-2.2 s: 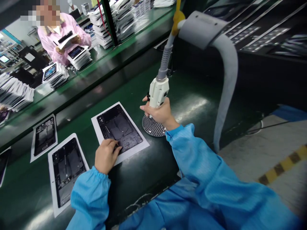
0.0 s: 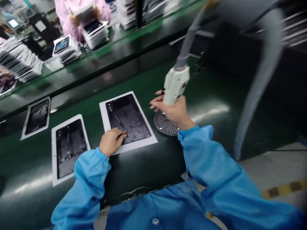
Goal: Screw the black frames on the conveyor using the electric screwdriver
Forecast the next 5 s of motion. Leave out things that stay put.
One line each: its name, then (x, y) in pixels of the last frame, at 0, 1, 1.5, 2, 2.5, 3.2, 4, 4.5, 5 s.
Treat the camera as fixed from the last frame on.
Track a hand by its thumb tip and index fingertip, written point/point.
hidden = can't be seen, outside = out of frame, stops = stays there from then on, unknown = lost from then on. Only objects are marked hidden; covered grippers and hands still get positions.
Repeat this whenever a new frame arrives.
white electric screwdriver: (176, 85) (188, 87) (148, 115) (149, 110) (194, 76) (194, 87) (188, 90) (185, 91) (144, 118)
left hand: (124, 135)/(126, 135) (134, 138)/(131, 138) (132, 136)/(131, 138) (131, 139)/(130, 137) (123, 142)/(125, 141) (123, 140)/(122, 142) (124, 140)/(121, 142) (125, 140)/(123, 142) (125, 140)/(124, 142)
right hand: (151, 104)/(155, 95) (147, 111)/(155, 103) (124, 131)/(129, 126) (126, 129)/(129, 120) (157, 98)/(166, 94) (159, 107)/(166, 101) (157, 107)/(163, 101) (146, 113)/(153, 106) (122, 132)/(125, 127)

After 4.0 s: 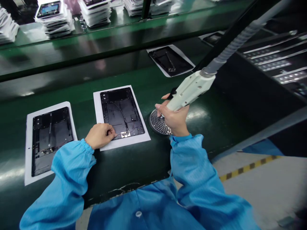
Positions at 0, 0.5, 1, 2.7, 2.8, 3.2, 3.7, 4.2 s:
white electric screwdriver: (189, 91) (191, 92) (144, 113) (206, 73) (201, 73) (204, 76) (186, 77) (197, 75)
black frame on white sheet: (121, 114) (121, 114) (121, 114) (121, 114) (123, 118) (124, 119) (104, 72) (98, 69)
left hand: (116, 135)/(113, 136) (117, 134)/(114, 137) (117, 135)/(116, 137) (111, 143)/(110, 145) (105, 136)/(102, 137) (104, 131)/(96, 136) (80, 75)/(71, 71) (134, 118)/(132, 96)
right hand: (156, 105)/(163, 99) (146, 109)/(154, 103) (117, 127)/(122, 122) (174, 87)/(184, 85) (174, 89)/(184, 85) (185, 86)/(198, 75) (182, 87)/(188, 69) (189, 84)/(192, 69)

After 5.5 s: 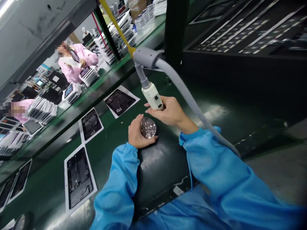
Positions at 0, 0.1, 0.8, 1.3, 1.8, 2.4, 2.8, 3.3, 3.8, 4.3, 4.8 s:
white electric screwdriver: (153, 97) (153, 100) (154, 103) (151, 105) (153, 103) (149, 105) (144, 105) (145, 104) (149, 103) (150, 102) (154, 101)
black frame on white sheet: (120, 101) (120, 101) (120, 101) (120, 101) (120, 101) (109, 110) (106, 108) (118, 131) (111, 137) (116, 135) (115, 137)
round perforated screw tray: (147, 128) (147, 131) (143, 127) (138, 128) (151, 137) stops
left hand: (156, 140)/(143, 117) (156, 140)/(143, 118) (151, 131)/(138, 117) (140, 122)/(128, 117) (146, 143)/(144, 137) (115, 120)/(118, 118) (112, 118)/(113, 117) (120, 154)/(124, 152) (115, 155)/(119, 153) (126, 155)/(129, 153) (126, 156)/(131, 154)
right hand: (150, 111)/(148, 108) (150, 113)/(149, 109) (146, 113)/(149, 109) (145, 114)/(149, 113) (146, 112)/(153, 112) (145, 113)/(147, 111) (144, 112)/(143, 110) (144, 112)/(146, 111) (145, 112)/(149, 110) (145, 112)/(150, 111) (147, 111)/(148, 108)

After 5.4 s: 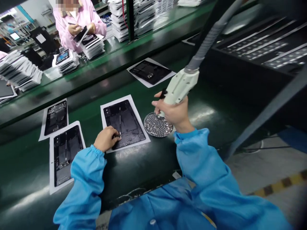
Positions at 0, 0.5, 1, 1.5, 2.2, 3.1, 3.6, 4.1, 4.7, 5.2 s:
white electric screwdriver: (179, 88) (161, 94) (159, 95) (157, 97) (164, 94) (162, 101) (141, 115) (138, 120) (170, 95) (161, 96)
left hand: (118, 138)/(118, 136) (127, 143)/(125, 140) (124, 146)/(127, 144) (121, 138)/(122, 137) (132, 142)/(131, 144) (131, 139)/(133, 138) (132, 140)/(134, 138) (132, 141)/(134, 139) (135, 146)/(135, 142) (135, 145)/(133, 136)
right hand: (152, 101)/(154, 98) (143, 106)/(145, 102) (142, 108)/(144, 105) (141, 109)/(142, 105) (142, 106)/(146, 103) (134, 114)/(138, 111) (123, 127)/(126, 122) (122, 130)/(123, 126) (143, 110)/(147, 106) (142, 108)/(144, 103)

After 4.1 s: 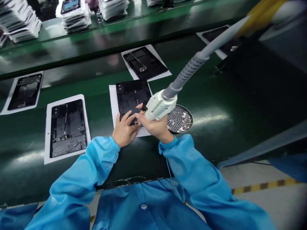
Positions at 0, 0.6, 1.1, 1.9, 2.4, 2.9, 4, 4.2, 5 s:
white electric screwdriver: (160, 106) (218, 82) (199, 83) (195, 94) (156, 108) (152, 111) (192, 95) (189, 96) (166, 106)
black frame on white sheet: (133, 100) (133, 100) (133, 100) (133, 100) (133, 100) (133, 100) (139, 111) (140, 110) (71, 60)
left hand: (139, 128)/(141, 127) (141, 134)/(141, 130) (141, 133)/(140, 123) (139, 136)/(138, 123) (140, 138)/(139, 124) (140, 137)/(139, 125) (117, 124)/(110, 127) (121, 128)/(112, 136) (63, 89)/(57, 87)
right hand: (136, 114)/(138, 110) (170, 95)/(176, 92) (165, 93)/(170, 88) (152, 104)/(157, 98) (131, 118)/(132, 111) (129, 122)/(132, 118) (156, 105)/(161, 106) (154, 107)/(159, 107) (149, 109)/(153, 112)

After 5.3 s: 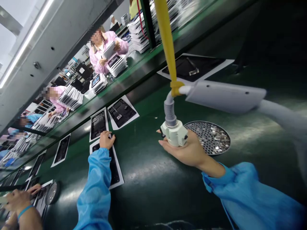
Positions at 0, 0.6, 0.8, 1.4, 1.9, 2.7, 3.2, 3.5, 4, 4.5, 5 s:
white electric screwdriver: (175, 134) (160, 131) (160, 132) (204, 104) (202, 103) (194, 107) (192, 108) (189, 108) (198, 106) (208, 106) (175, 125)
black frame on white sheet: (121, 112) (120, 108) (126, 114) (150, 139) (152, 139) (155, 137) stops
left hand: (114, 135)/(113, 133) (127, 119)/(126, 118) unknown
right hand: (160, 140)/(164, 141) (157, 139)/(163, 141) (159, 140)/(163, 141) (176, 123)/(180, 119) (175, 118)/(178, 114) (172, 122)/(175, 118) (171, 123)/(174, 118) (171, 122)/(176, 122) (172, 122)/(180, 122) (172, 122)/(181, 119) (153, 139)/(156, 136)

